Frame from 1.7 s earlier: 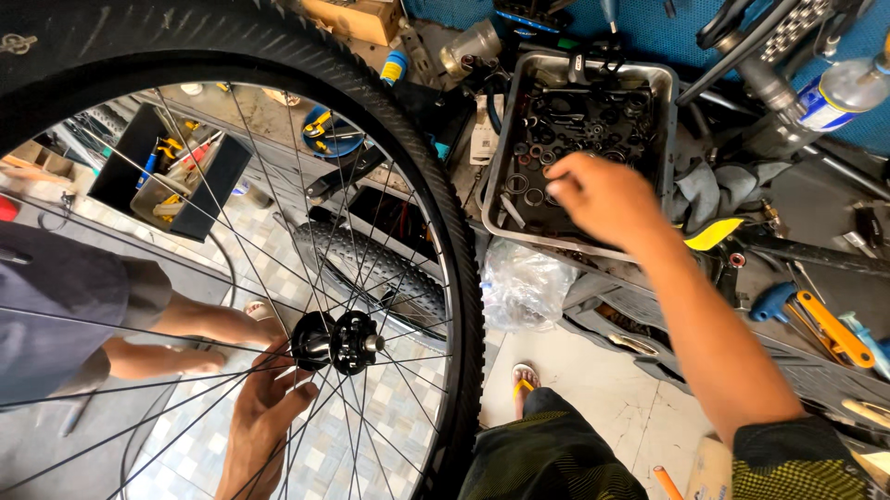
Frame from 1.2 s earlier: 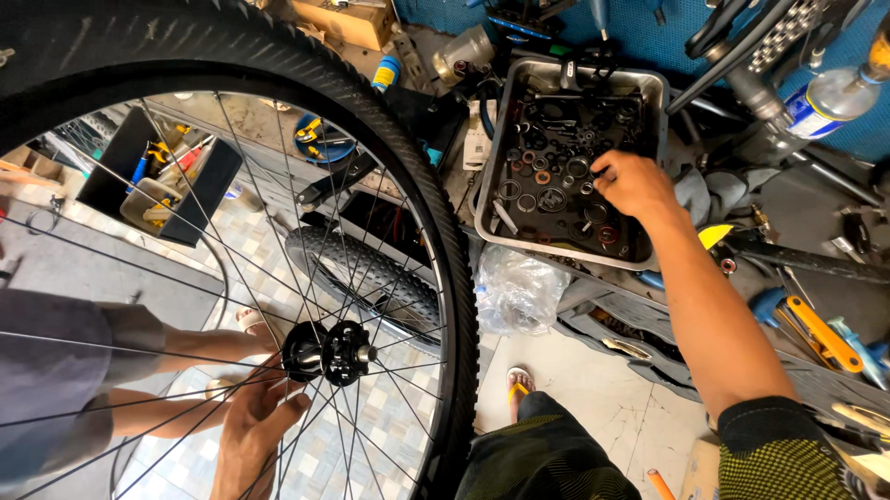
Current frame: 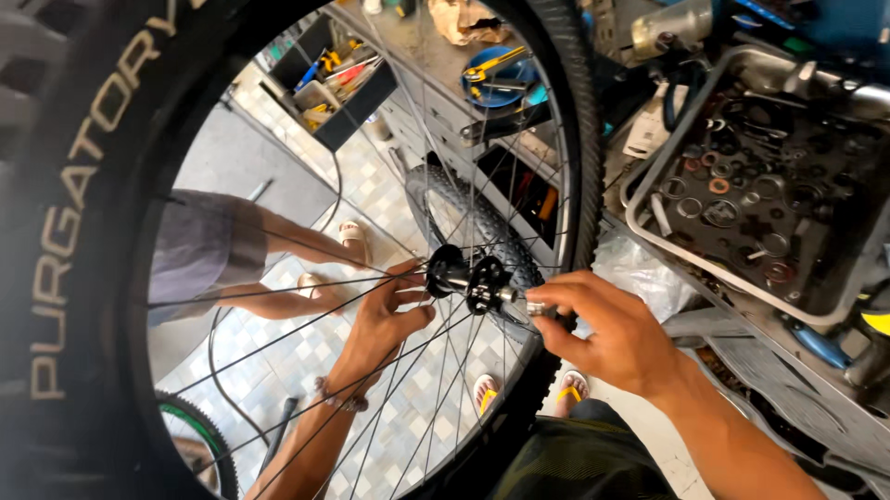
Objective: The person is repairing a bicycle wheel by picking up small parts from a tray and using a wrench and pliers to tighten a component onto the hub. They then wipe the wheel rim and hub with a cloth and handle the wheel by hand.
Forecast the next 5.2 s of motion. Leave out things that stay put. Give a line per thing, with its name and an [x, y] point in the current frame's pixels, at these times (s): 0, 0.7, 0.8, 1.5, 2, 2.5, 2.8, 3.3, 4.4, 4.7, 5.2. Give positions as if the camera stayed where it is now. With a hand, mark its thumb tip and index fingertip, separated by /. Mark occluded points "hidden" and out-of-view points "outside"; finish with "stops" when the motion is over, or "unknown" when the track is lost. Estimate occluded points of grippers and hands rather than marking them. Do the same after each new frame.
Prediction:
bicycle wheel with black knobby tire: [466, 278] [468, 281] [468, 281] [471, 281] [471, 280] [468, 279] [470, 278] [464, 280] [473, 279] [486, 256] [516, 251]
small silver axle nut: [537, 307] [509, 301] [509, 301] [512, 300] [519, 301] [511, 295] [511, 292] [505, 295] [516, 293] [533, 267] [584, 267]
left hand: [427, 313]/[421, 266] [432, 317]/[426, 266] [431, 317]/[426, 266] [432, 316]/[423, 265] [431, 316]/[423, 265] [431, 315]/[425, 264] [431, 312]/[424, 262] [425, 313]/[417, 263] [438, 307]/[423, 263] [446, 279]/[431, 228] [454, 233]/[463, 203]
right hand: [545, 324]/[540, 291] [517, 318]/[513, 286] [516, 317]/[512, 286] [501, 312]/[531, 297] [504, 312]/[539, 301] [502, 309]/[530, 292] [506, 306]/[529, 292] [503, 313]/[527, 295] [514, 306]/[530, 288] [530, 279]/[546, 267] [586, 280]/[592, 269]

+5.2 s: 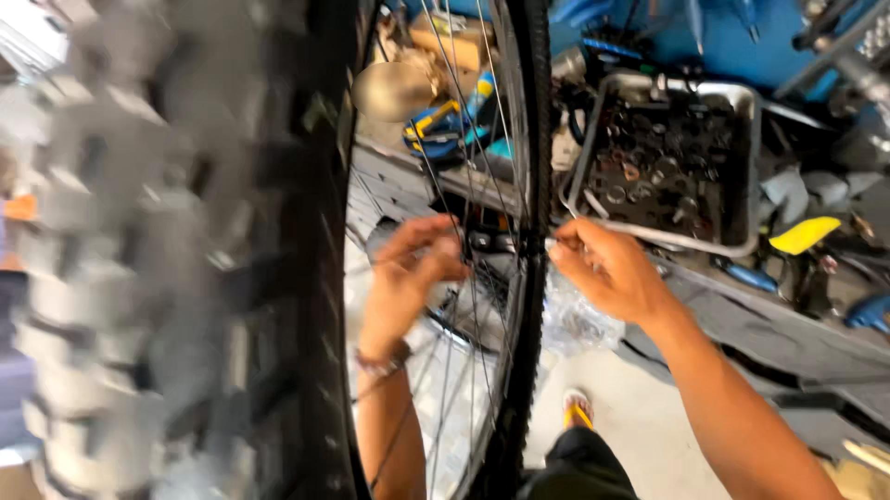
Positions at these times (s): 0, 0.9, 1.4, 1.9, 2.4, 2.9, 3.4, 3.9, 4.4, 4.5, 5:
bicycle wheel with black knobby tire: [494, 246] [476, 237] [485, 237] [477, 235] stops
small silver axle nut: [551, 246] [530, 242] [539, 241] [533, 240] [528, 247] [526, 240] stops
left hand: [439, 243]/[441, 219] [420, 215]/[420, 255] [426, 216]/[439, 247] [413, 222]/[424, 232] [425, 248]/[425, 226] [422, 217]/[427, 250] [427, 236]/[430, 227] [423, 218]/[432, 242] [424, 230]/[431, 230] [425, 224]/[431, 239] [423, 232]/[428, 222]
right hand: [555, 253]/[558, 248] [532, 246]/[544, 255] [543, 239]/[552, 264] [547, 251]/[551, 230] [535, 261]/[529, 241] [527, 236]/[549, 266] [526, 259]/[531, 237] [528, 231]/[544, 257] [527, 257]/[539, 234] [526, 245]/[544, 238] [526, 257]/[532, 229]

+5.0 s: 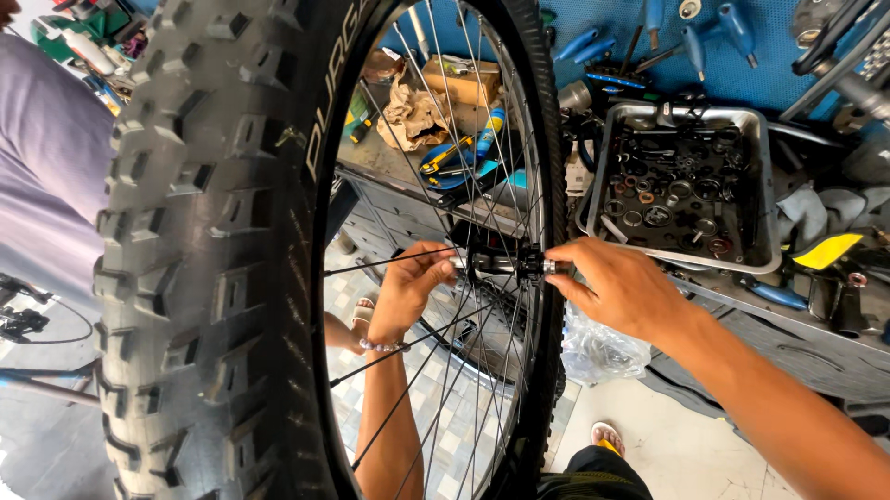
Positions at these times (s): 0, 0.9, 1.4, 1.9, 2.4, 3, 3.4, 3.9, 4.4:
bicycle wheel with black knobby tire: [498, 264] [503, 258] [489, 297] [486, 366] [427, 417] [603, 439] [715, 472] [745, 479] [738, 461]
left hand: [449, 263]/[453, 254] [453, 243]/[457, 270] [271, 408]/[285, 370] outside outside [491, 454]/[489, 402] [600, 457]/[584, 403] [601, 482]/[586, 452] [550, 481]/[550, 480]
right hand: [550, 282]/[555, 256] [553, 256]/[572, 275] [595, 215]/[640, 128] unknown

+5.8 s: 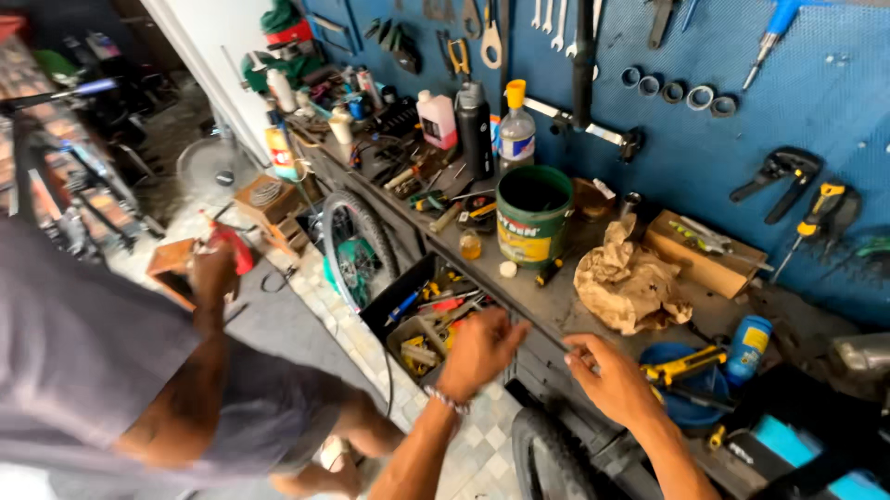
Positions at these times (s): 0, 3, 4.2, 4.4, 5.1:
flat cone wrench with blue handle: hidden [470, 84] [567, 400] [662, 460] hidden
left hand: [526, 326]/[505, 336] [479, 89]/[481, 99] [572, 408]/[567, 402] [672, 480]/[667, 476] unknown
right hand: [570, 361]/[570, 343] [559, 292]/[574, 279] [604, 359]/[616, 352] [638, 457]/[637, 447] unknown

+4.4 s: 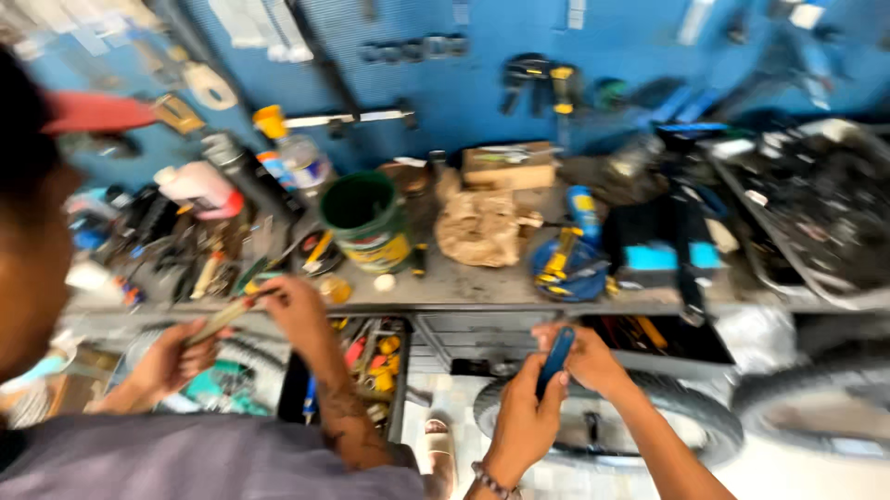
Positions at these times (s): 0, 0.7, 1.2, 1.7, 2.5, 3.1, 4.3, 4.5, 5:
flat cone wrench with blue handle: [553, 364] outside outside outside hidden hidden hidden outside outside
left hand: [568, 374]/[565, 371] outside outside outside outside outside outside outside outside
right hand: [552, 350]/[548, 342] outside outside outside outside outside outside outside outside

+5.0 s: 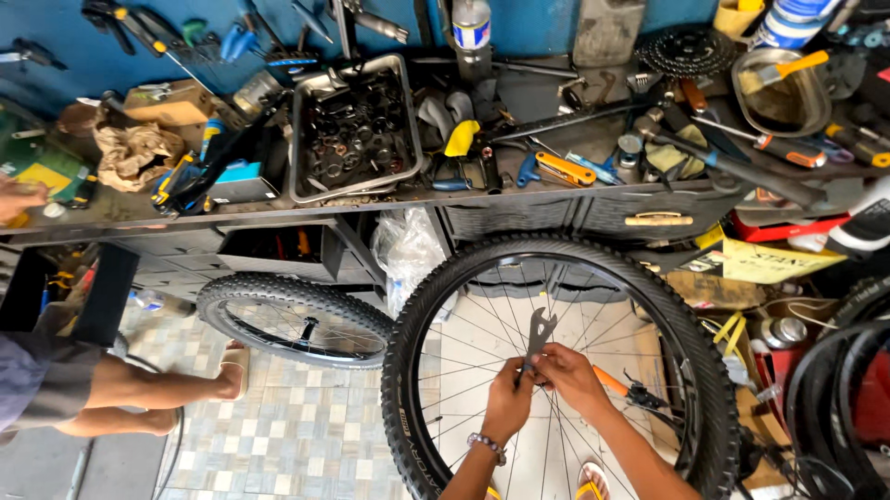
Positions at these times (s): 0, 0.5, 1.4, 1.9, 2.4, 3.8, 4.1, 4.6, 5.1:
flat cone wrench with blue handle: [534, 347] [736, 300] [766, 321] [771, 347] [748, 391] [491, 71] [493, 93] [496, 86] [529, 210]
hammer with black and blue handle: [730, 165] [730, 165] [730, 165] [730, 165] [730, 165] [762, 110] [753, 121] [758, 128] [771, 141]
long flat black tool: [563, 122] [563, 122] [563, 122] [563, 122] [563, 122] [569, 58] [530, 65] [528, 53] [496, 76]
left hand: [531, 371]/[533, 364] [720, 340]/[730, 348] [758, 350]/[756, 360] [762, 378]/[756, 381] [738, 420]/[734, 424] [520, 103]/[510, 90] [492, 115]/[480, 111] [495, 104]/[482, 99] [537, 226]/[519, 234]
right hand: [540, 357]/[536, 358] [447, 418]/[435, 459] [442, 410]/[425, 451] unknown

